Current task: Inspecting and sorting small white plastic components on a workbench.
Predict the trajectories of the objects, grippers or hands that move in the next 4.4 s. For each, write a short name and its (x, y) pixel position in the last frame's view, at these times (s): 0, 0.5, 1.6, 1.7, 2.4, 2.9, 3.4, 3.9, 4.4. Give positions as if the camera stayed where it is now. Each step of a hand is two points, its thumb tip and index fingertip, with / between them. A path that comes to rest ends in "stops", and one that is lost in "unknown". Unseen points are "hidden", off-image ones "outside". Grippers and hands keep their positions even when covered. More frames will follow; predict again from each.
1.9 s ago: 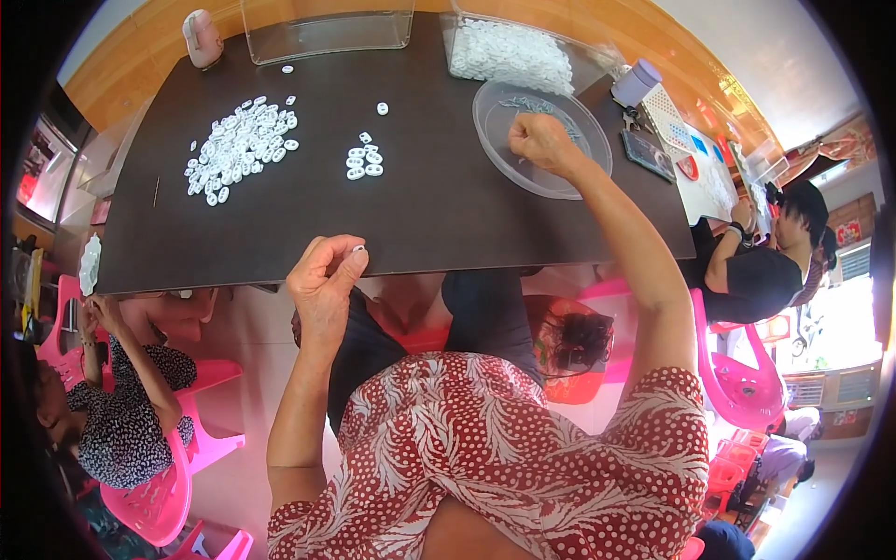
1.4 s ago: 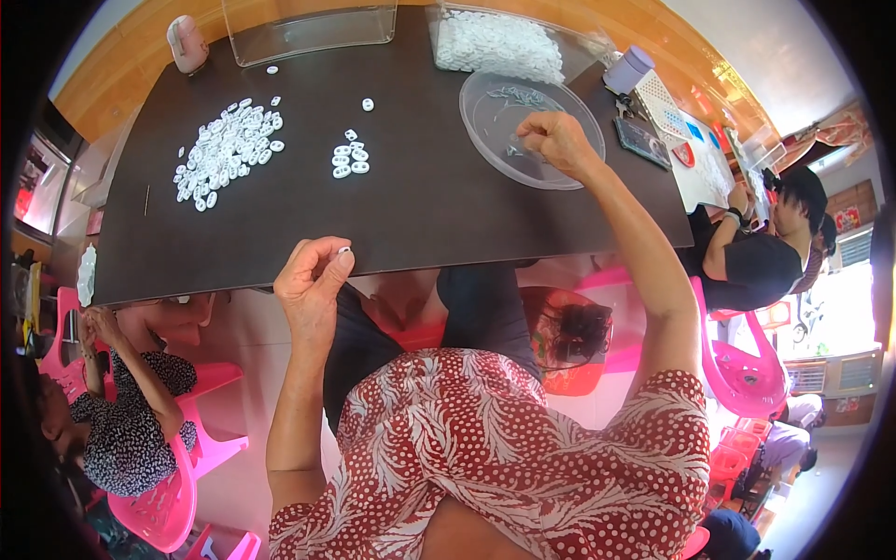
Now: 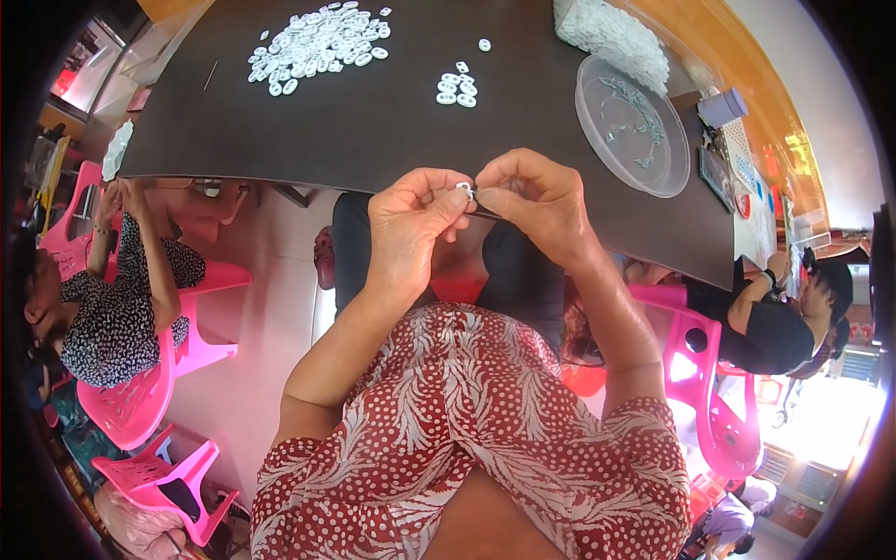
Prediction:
small white plastic plunger: (465, 189) (456, 191) (448, 198) (447, 198) (438, 195) (440, 196) (431, 192) (429, 183) (421, 175)
tiny metal spring: (475, 190) (467, 193) (457, 200) (457, 200) (447, 195) hidden hidden hidden (433, 174)
left hand: (463, 191)/(465, 180) (456, 192)/(459, 185) (450, 199)/(452, 193) (447, 200)/(452, 195) (438, 199)/(442, 191) (436, 203)/(439, 198) (434, 199)/(437, 190) (431, 186)/(435, 178) (418, 177)/(422, 168)
right hand: (488, 196)/(484, 185) (479, 198)/(477, 183) (469, 205)/(467, 190) (468, 205)/(466, 191) (458, 199)/(455, 191) (457, 196)/(453, 192) (451, 193)/(450, 196) (454, 175)/(453, 178) (480, 104)/(475, 95)

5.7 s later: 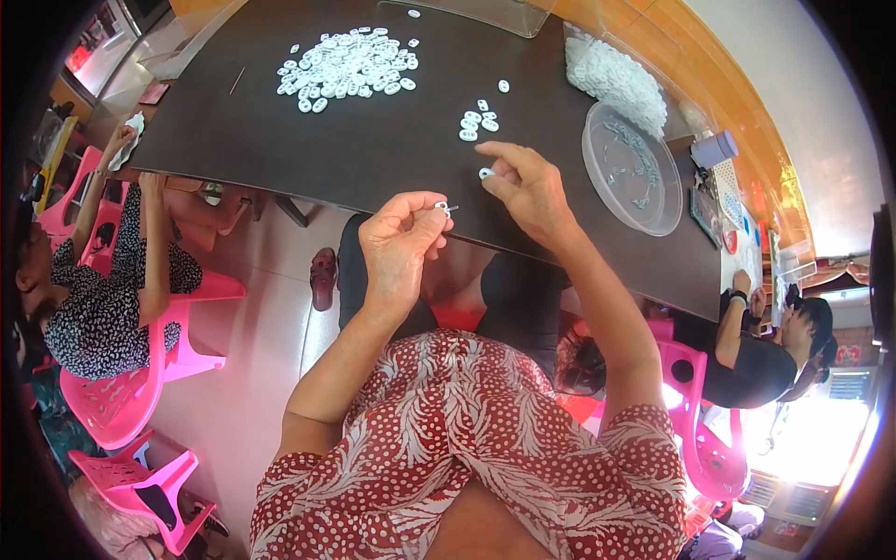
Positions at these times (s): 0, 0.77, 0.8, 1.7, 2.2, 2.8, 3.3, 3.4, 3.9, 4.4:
small white plastic plunger: (442, 207) (453, 207) (452, 208) (451, 219) (449, 222) (450, 223) stops
white oval two-hole plastic shell: (486, 174) (471, 201) (471, 202) (462, 202) (456, 205) (451, 214) stops
right hand: (490, 181)/(488, 167) (484, 199)/(481, 188) (483, 201)/(481, 190) (477, 199)/(475, 198) (469, 204)/(471, 202) (466, 214)/(468, 213) (465, 223)/(467, 220) (463, 224)/(466, 221) (452, 240)/(460, 216) (452, 241)/(461, 216)

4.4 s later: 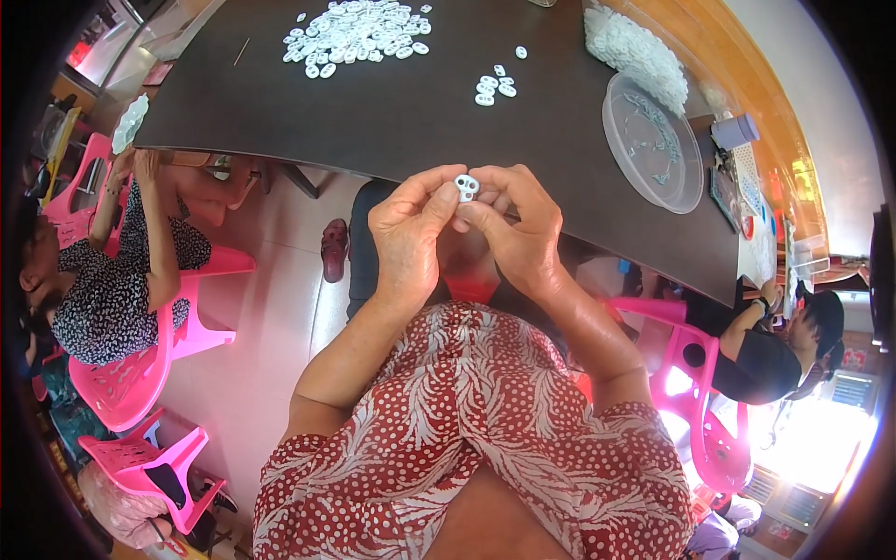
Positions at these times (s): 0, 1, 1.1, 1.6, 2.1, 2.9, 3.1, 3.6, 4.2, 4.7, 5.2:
small white plastic plunger: (466, 196) (480, 227) (485, 228) (504, 232) hidden hidden hidden hidden hidden hidden hidden
white oval two-hole plastic shell: (466, 183) (481, 214) (485, 216) (503, 223) (490, 217) (598, 110) (644, 69) hidden hidden hidden hidden
left hand: (452, 187)/(461, 170) (465, 218)/(471, 199) (470, 221)/(477, 202) (487, 231)/(495, 209) (473, 218)/(480, 205) (463, 102)/(480, 90) (461, 103)/(482, 95) (504, 85)/(494, 78) (502, 67)/(499, 68) (509, 85)/(509, 82) (524, 108)/(530, 109)
right hand: (466, 209)/(476, 181) (475, 236)/(491, 205) (478, 236)/(497, 206) (485, 232)/(520, 210) (472, 224)/(504, 203) (601, 117)/(606, 109) (650, 74)/(653, 68) (667, 13)/(667, 9) (671, 67)/(668, 62) (629, 159)/(630, 152) (634, 135)/(634, 133)

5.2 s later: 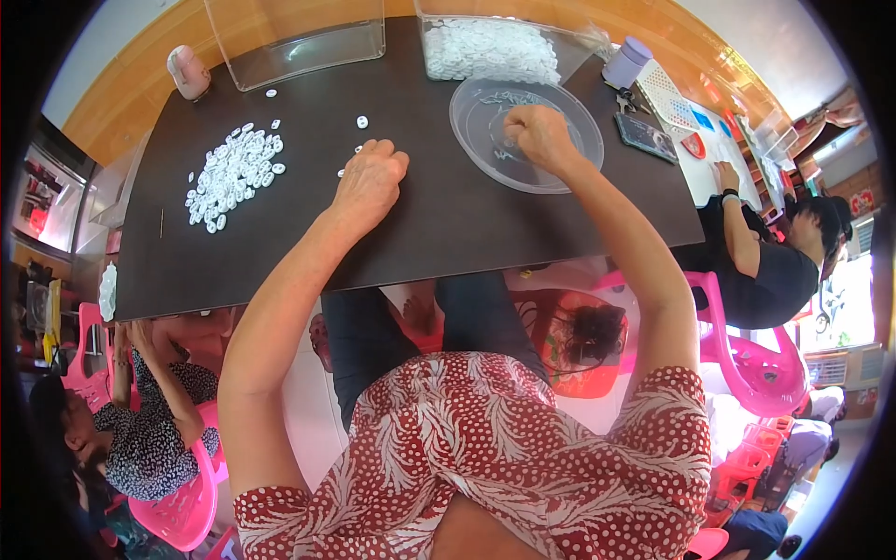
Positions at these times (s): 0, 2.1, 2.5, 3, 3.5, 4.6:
small white plastic plunger: hidden (386, 257) (375, 259) (374, 265) (372, 271) (365, 278)
tiny metal spring: hidden hidden (391, 256) (387, 262) (384, 269) (380, 275)
left hand: (385, 172)/(392, 169) (387, 255)/(390, 254) (377, 260)/(381, 253) (376, 266)/(380, 258) (373, 271)/(377, 263) (368, 278)/(372, 273)
right hand: (507, 133)/(508, 131) (509, 144)/(502, 138) (403, 253)/(394, 238) (399, 260)/(390, 241) (394, 265)/(387, 248) (388, 274)/(380, 257)

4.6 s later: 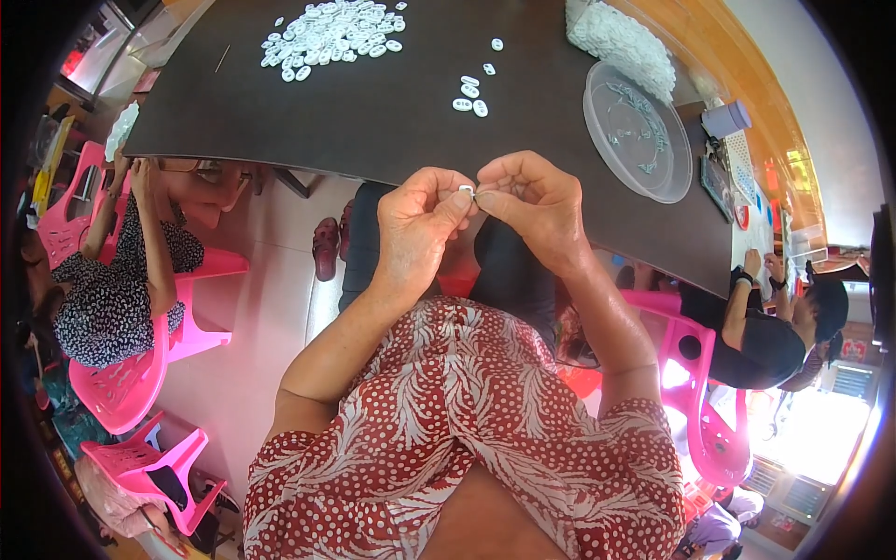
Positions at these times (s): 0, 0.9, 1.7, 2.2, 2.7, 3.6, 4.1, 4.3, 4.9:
small white plastic plunger: (466, 190) (460, 192) (451, 187) (445, 183) (441, 175) (450, 175) (453, 166) (457, 175) (452, 175)
tiny metal spring: (476, 195) (469, 196) hidden hidden hidden (457, 169) stops
white oval two-hole plastic shell: (480, 108) (480, 108) (480, 108) (480, 108) (480, 108) (489, 126) (462, 157) (476, 153) (461, 156)
left hand: (467, 191)/(471, 188) (461, 193)/(464, 192) (453, 193)/(460, 185) (444, 185)/(451, 178) (440, 177)/(448, 171) (444, 171)/(452, 166) (445, 162)/(454, 160) (451, 170)/(456, 165) (450, 175)/(449, 153)
right hand: (486, 198)/(484, 177) (479, 198)/(479, 179) (471, 189)/(470, 185) (466, 180)/(462, 182) (458, 176)/(457, 176) (489, 129)/(492, 118) (475, 156)/(478, 153) (490, 150)/(488, 144) (478, 153)/(473, 148)

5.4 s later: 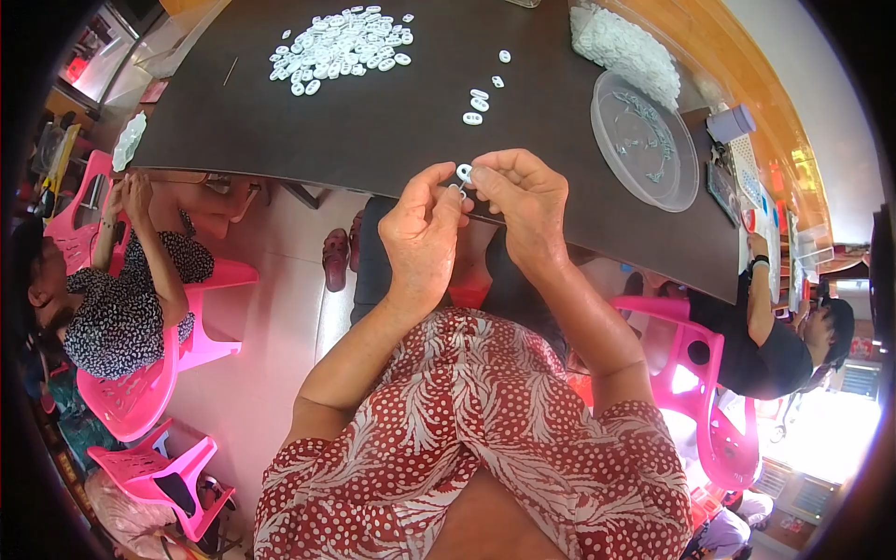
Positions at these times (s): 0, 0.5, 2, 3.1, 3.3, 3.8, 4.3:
small white plastic plunger: (458, 192) (455, 193) (460, 200) (452, 216) (452, 214) (448, 220) (449, 225)
white oval two-hole plastic shell: (465, 172) (461, 176) (461, 187) (451, 200) (450, 199) (443, 208) (441, 211)
left hand: (455, 191)/(454, 169) (453, 193)/(452, 168) (446, 190)/(454, 173) (437, 200)/(444, 192) (430, 200)/(439, 186) (430, 212)/(436, 189) (439, 219)/(438, 196)
right hand: (478, 171)/(479, 163) (479, 174)/(476, 169) (464, 210)/(468, 182) (452, 217)/(462, 192) (449, 219)/(462, 184) (448, 227)/(454, 194) (464, 209)/(459, 200)

